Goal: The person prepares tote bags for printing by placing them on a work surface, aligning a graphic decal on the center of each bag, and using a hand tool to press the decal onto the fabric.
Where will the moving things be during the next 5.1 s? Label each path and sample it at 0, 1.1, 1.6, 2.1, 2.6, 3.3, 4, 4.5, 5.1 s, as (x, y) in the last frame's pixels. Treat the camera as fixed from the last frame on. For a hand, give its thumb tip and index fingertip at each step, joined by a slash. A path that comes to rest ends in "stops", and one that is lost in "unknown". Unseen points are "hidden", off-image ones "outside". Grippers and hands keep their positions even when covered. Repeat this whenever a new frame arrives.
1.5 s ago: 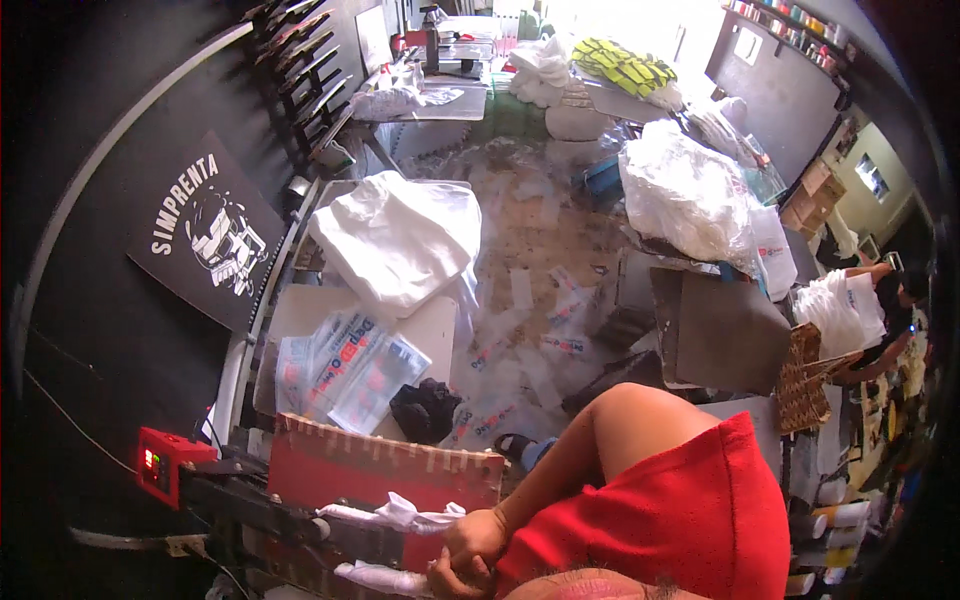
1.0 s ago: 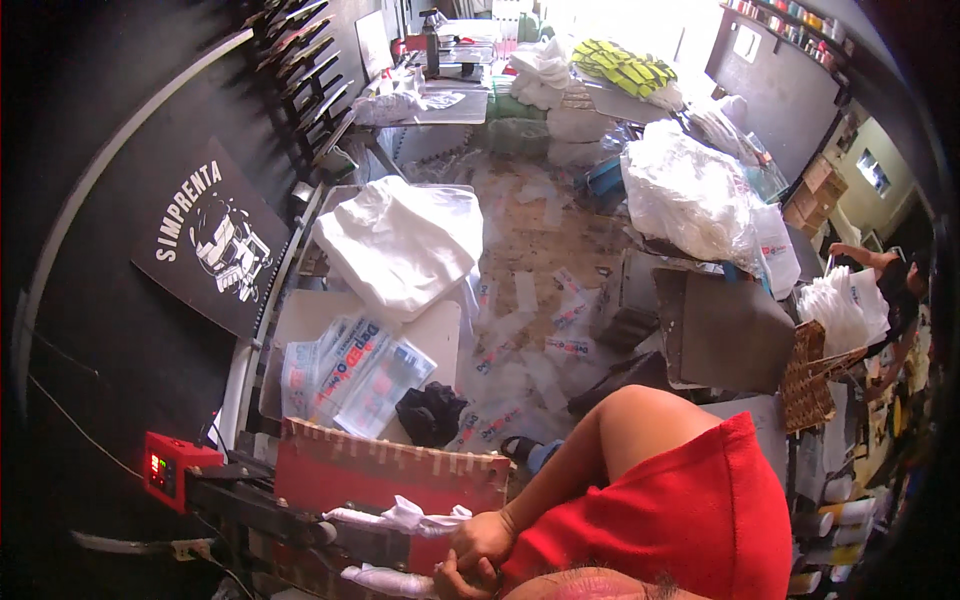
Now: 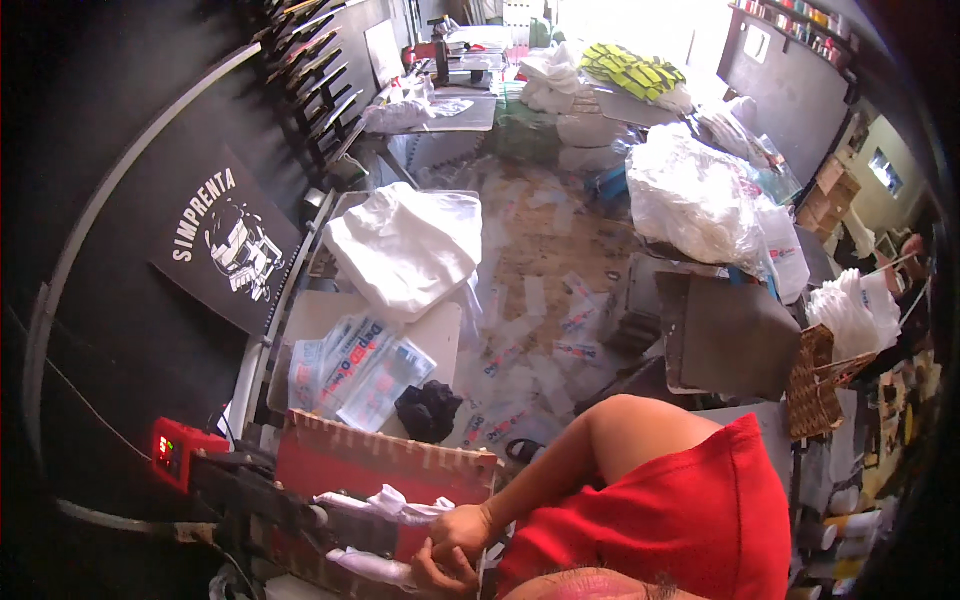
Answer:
red heat press upper platen with handle: (375, 498) outside stops
white tote bag with printed logo: hidden (474, 507) (474, 507) (455, 506) outside outside outside stops
left hand: (452, 542)/(435, 539) (482, 590)/(486, 579) (477, 597)/(474, 594) (455, 587)/(456, 585) outside outside outside outside (335, 572)/(344, 567)
right hand: (457, 565)/(448, 555) (512, 430)/(510, 428) (494, 457)/(486, 447) (469, 470)/(453, 449) outside/(438, 599) outside outside outside (608, 520)/(606, 508)

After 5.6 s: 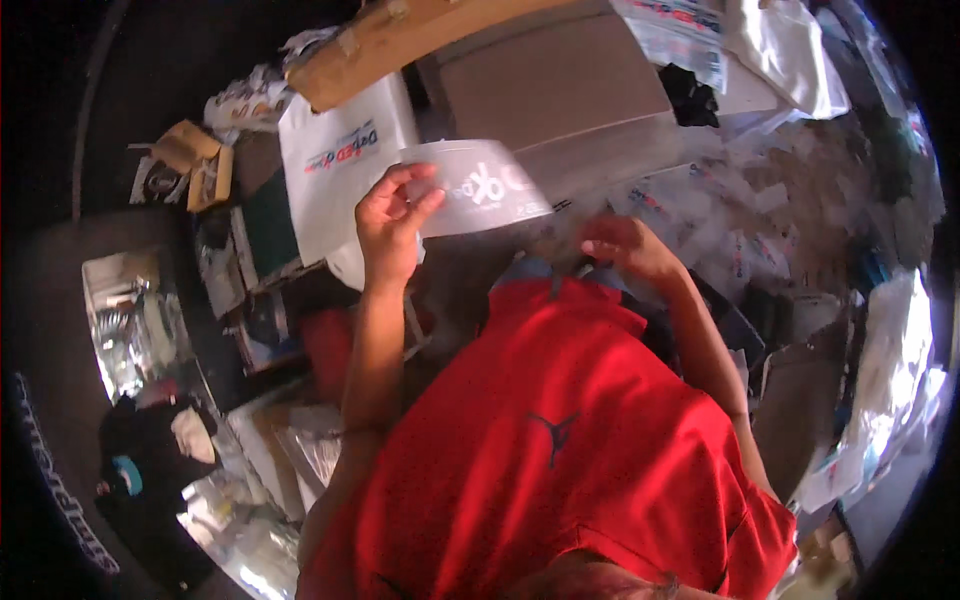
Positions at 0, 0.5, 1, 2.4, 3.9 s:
translucent logo decal sheet: (473, 187) (501, 267) (533, 264) (493, 231) (525, 205)
left hand: (439, 195)/(429, 170) (503, 279)/(487, 232) (471, 263)/(436, 211) (338, 240)/(315, 168) (436, 249)/(408, 155)
right hand: (592, 247)/(582, 231) (607, 243)/(498, 196) (631, 288)/(622, 262) (658, 242)/(651, 218) (642, 254)/(635, 205)

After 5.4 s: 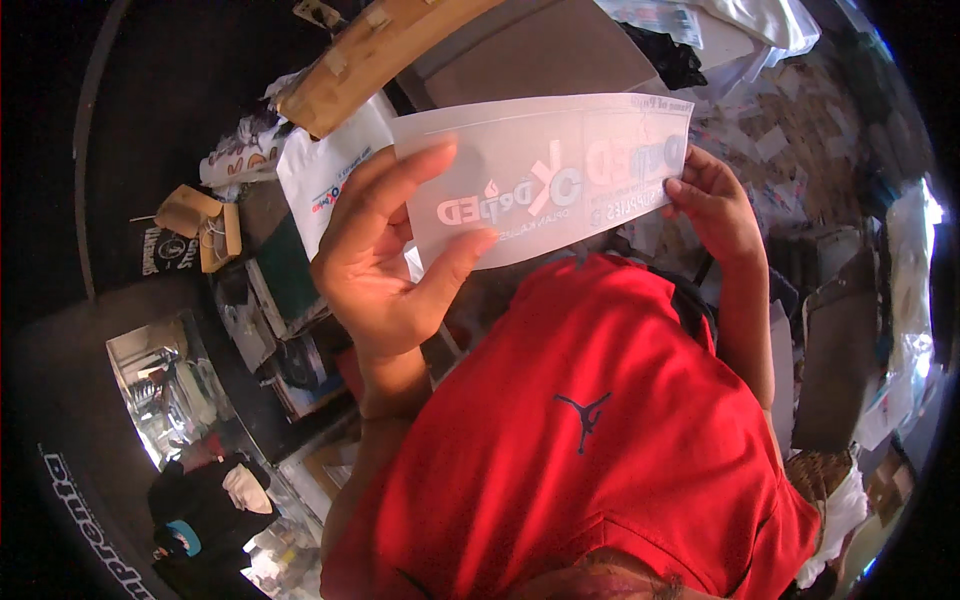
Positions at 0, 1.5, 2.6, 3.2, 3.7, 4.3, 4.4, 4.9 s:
translucent logo decal sheet: (547, 172) (498, 201) (612, 243) (775, 169) (668, 27) (641, 12) stops
left hand: (486, 232)/(443, 148) (347, 274)/(299, 188) (627, 199)/(618, 202) (785, 135)/(783, 147) (649, 4)/(646, 6) (722, 25)/(723, 39) (733, 19)/(737, 34) outside
right hand: (668, 183)/(655, 154) (658, 250)/(624, 204) (663, 265)/(649, 225) (820, 201)/(813, 191) (840, 231)/(835, 224) (841, 147)/(835, 146) (839, 119)/(833, 118) (837, 111)/(832, 110)

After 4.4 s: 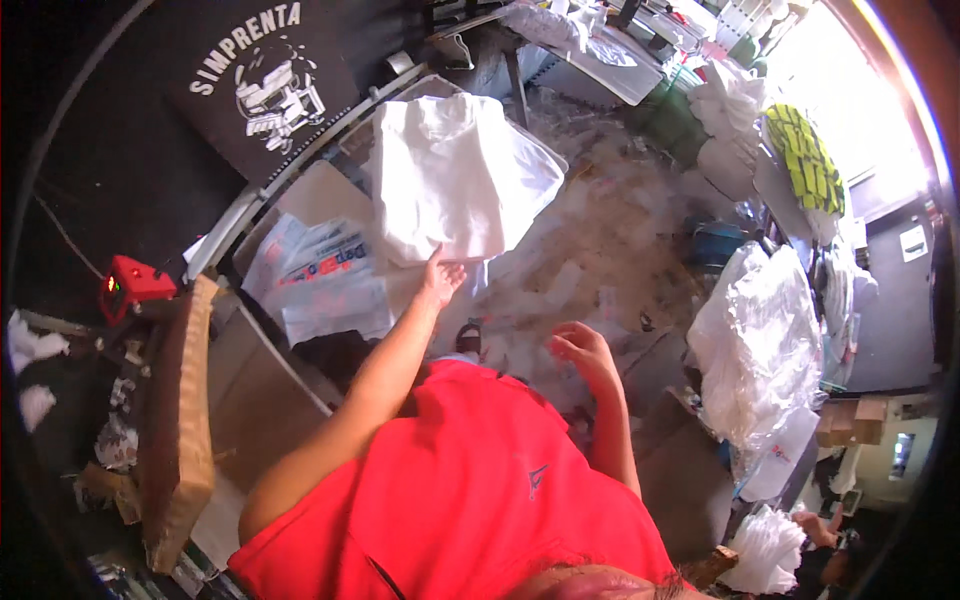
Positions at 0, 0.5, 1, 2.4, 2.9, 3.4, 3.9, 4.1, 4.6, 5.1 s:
translucent logo decal sheet: (333, 309) (333, 309) (333, 309) (333, 309) (333, 309) (333, 309) (333, 309) (333, 309) (308, 321) (328, 306)
stack of blank white tote bags: (441, 177) (438, 159) (494, 70) (471, 167) (522, 125) (525, 194) (453, 204) (441, 207) stops
left hand: (440, 242)/(453, 252) (434, 194)/(428, 192) outside (443, 213)/(447, 215) (527, 102)/(518, 92) (580, 132)/(565, 121) (339, 202)/(336, 210) (349, 360)/(352, 363) (336, 327)/(332, 330) (359, 305)/(346, 307)
right hand: (558, 338)/(555, 331) (567, 310)/(565, 306) (585, 190)/(587, 174) (607, 297)/(605, 296) (596, 164)/(599, 143) (631, 200)/(608, 159) (497, 190)/(516, 168) (493, 199)/(516, 174) (522, 209)/(525, 189) (524, 261)/(520, 258)

